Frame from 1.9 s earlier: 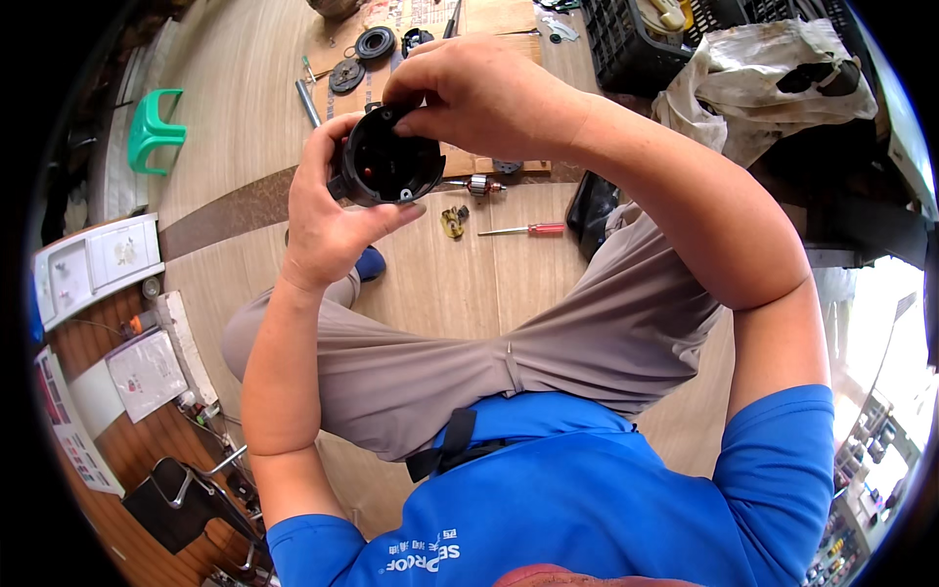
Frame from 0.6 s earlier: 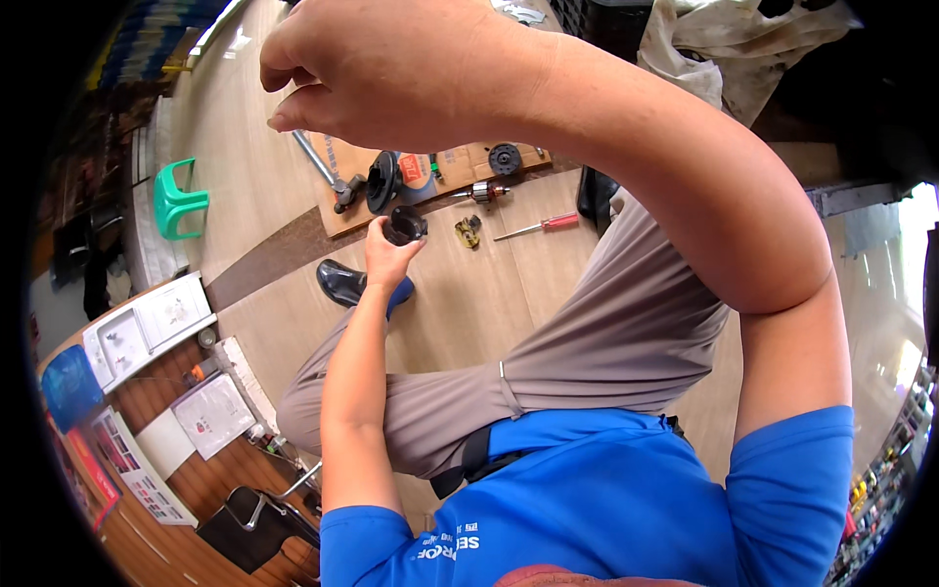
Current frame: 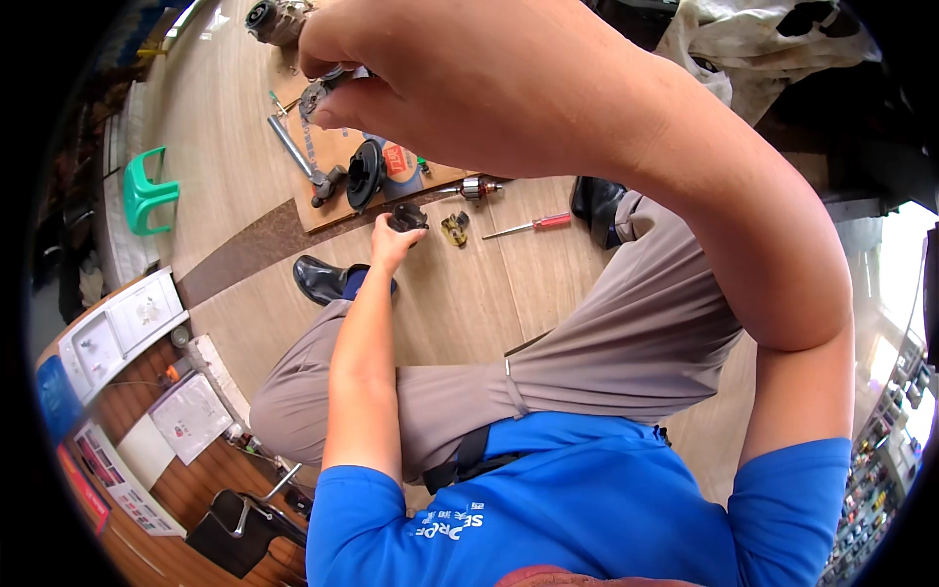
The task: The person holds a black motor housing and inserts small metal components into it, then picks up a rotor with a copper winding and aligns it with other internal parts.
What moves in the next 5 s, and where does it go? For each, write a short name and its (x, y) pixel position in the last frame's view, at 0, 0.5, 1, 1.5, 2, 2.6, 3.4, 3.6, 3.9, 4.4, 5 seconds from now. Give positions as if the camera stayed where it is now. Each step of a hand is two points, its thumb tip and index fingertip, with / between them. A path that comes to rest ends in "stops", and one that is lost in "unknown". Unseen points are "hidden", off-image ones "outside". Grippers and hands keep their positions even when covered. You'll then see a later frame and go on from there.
left hand: (423, 231)/(392, 214) (431, 207)/(399, 208) (434, 205)/(403, 208) (404, 202)/(393, 211) (388, 230)/(389, 232) (247, 197)/(268, 198) (276, 265)/(259, 218) (253, 272)/(233, 220) (234, 284)/(212, 232) (232, 279)/(212, 233) (248, 277)/(227, 224)
right hand: (359, 92)/(408, 78) (387, 99)/(418, 80) (405, 101)/(439, 77) (434, 93)/(431, 62) (469, 94)/(444, 60) (464, 92)/(460, 56) (568, 77)/(571, 61) (576, 119)/(581, 107) (606, 171)/(612, 160) (547, 209)/(553, 200) (454, 161)/(459, 153)

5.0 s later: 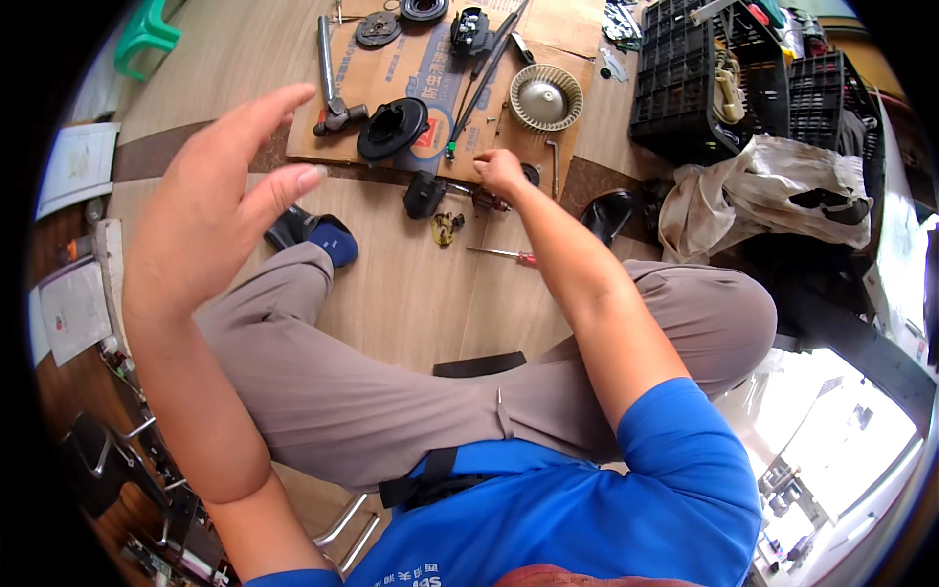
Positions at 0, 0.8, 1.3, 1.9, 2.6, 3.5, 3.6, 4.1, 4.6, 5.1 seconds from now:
rotor with copper winding: (484, 198) (485, 198) (485, 198) (488, 201) (530, 230) (541, 246) (528, 240) (486, 200) (499, 202) (492, 219)
left hand: (293, 174)/(306, 88) (299, 166)/(310, 89) (302, 171)/(308, 92) (310, 170)/(319, 89) (502, 236)/(495, 183) (527, 264)/(515, 221) (513, 250)/(505, 220) (427, 190)/(459, 190) (440, 199)/(470, 189) (480, 243)/(472, 185)
right hand: (471, 164)/(476, 159) (460, 145)/(463, 135) (489, 185)/(499, 175) (478, 210)/(497, 199) (490, 229)/(497, 187) (515, 264)/(509, 227) (509, 262)/(502, 226) (492, 251)/(489, 244) (488, 250)/(490, 244) (491, 260)/(488, 248)

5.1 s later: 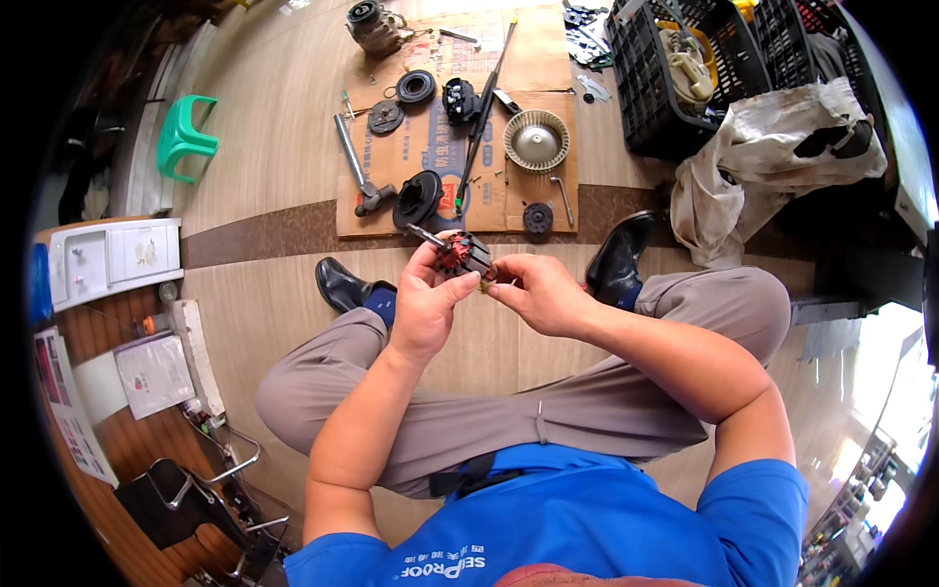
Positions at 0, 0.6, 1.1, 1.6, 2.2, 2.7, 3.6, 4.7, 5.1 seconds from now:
rotor with copper winding: (464, 255) (470, 257) (476, 266) (481, 272) (481, 272) (476, 267) (437, 217) (434, 234) (434, 233)
left hand: (471, 276)/(462, 233) (482, 281)/(466, 238) (492, 288)/(468, 241) (495, 292)/(477, 246) (496, 294)/(479, 248) (489, 291)/(474, 242) (425, 223)/(444, 208) (413, 240)/(430, 218) (412, 242)/(431, 218)
right hand: (493, 289)/(493, 280) (500, 286)/(498, 278) (505, 273)/(490, 240) (493, 287)/(488, 249) (495, 294)/(493, 256) (492, 297)/(488, 248) (518, 406)/(521, 398) (470, 274)/(474, 249) (468, 266)/(466, 257)

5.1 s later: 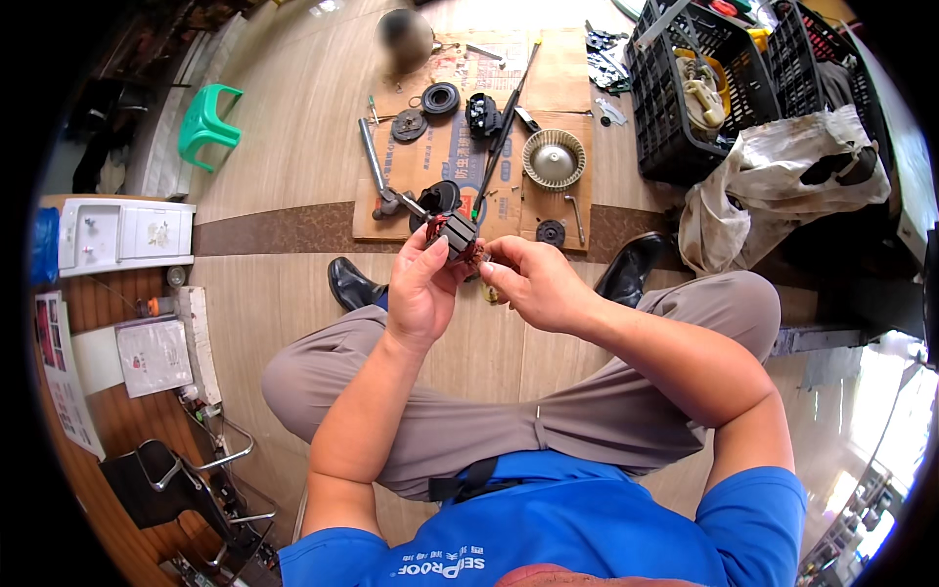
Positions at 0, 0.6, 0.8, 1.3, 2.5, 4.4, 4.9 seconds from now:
rotor with copper winding: (455, 235) (449, 230) (458, 236) (467, 241) (468, 247) stops
left hand: (435, 240)/(454, 220) (420, 233)/(453, 225) (431, 242)/(460, 226) (454, 259)/(461, 219) (486, 265)/(463, 229) (487, 275)/(469, 226) (480, 267)/(466, 226)
right hand: (485, 269)/(483, 261) (479, 273)/(481, 264) (478, 270)/(481, 265) (479, 276)/(482, 274) (501, 266)/(498, 236) (500, 253)/(493, 240) (502, 250)/(493, 237)

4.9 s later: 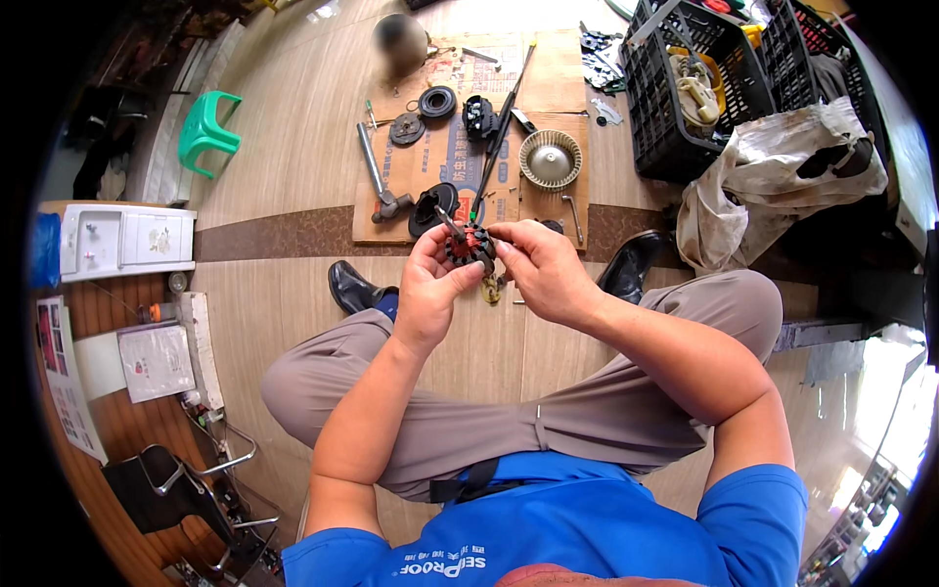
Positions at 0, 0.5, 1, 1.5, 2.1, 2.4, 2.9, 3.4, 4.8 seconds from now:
rotor with copper winding: (468, 247) (453, 238) (447, 235) (455, 242) (451, 242) (443, 237) (439, 237) (440, 237) (451, 246)
left hand: (477, 265)/(463, 225) (423, 237)/(462, 233) (415, 233)/(455, 229) (428, 237)/(454, 230) (431, 239)/(449, 230) (412, 236)/(449, 233) (404, 236)/(449, 235) (405, 234)/(450, 236) (420, 241)/(461, 225)
right hand: (499, 248)/(490, 235) (494, 255)/(484, 246) (494, 262)/(485, 254) (490, 265)/(481, 257) (490, 276)/(484, 267) (489, 278)/(482, 268) (490, 278)/(478, 271) (489, 279)/(481, 270) (480, 292)/(479, 280)

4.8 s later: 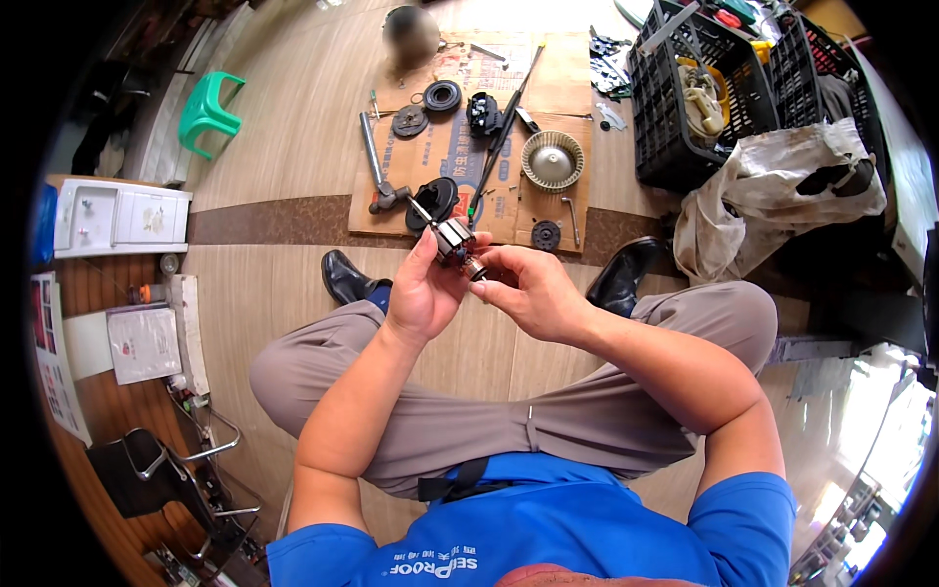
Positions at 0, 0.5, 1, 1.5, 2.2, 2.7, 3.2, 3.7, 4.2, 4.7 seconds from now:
rotor with copper winding: (452, 239) (465, 244) (468, 249) (466, 251) (465, 253) (468, 257) (471, 261) (475, 258) (388, 224) (293, 218)
left hand: (421, 232)/(463, 219) (442, 245)/(464, 218) (486, 278)/(465, 214) (492, 280)/(467, 219) (493, 275)/(459, 224) (488, 275)/(465, 226) (492, 281)/(471, 230) (497, 279)/(478, 235) (367, 220)/(385, 197) (288, 209)/(293, 197)
right hand: (479, 288)/(477, 275) (488, 270)/(486, 254) (497, 273)/(496, 251) (496, 272)/(492, 251) (505, 255)/(502, 240) (497, 273)/(495, 258) (499, 274)/(506, 267) (500, 275)/(504, 259) (553, 258)/(561, 252) (563, 305)/(567, 298)

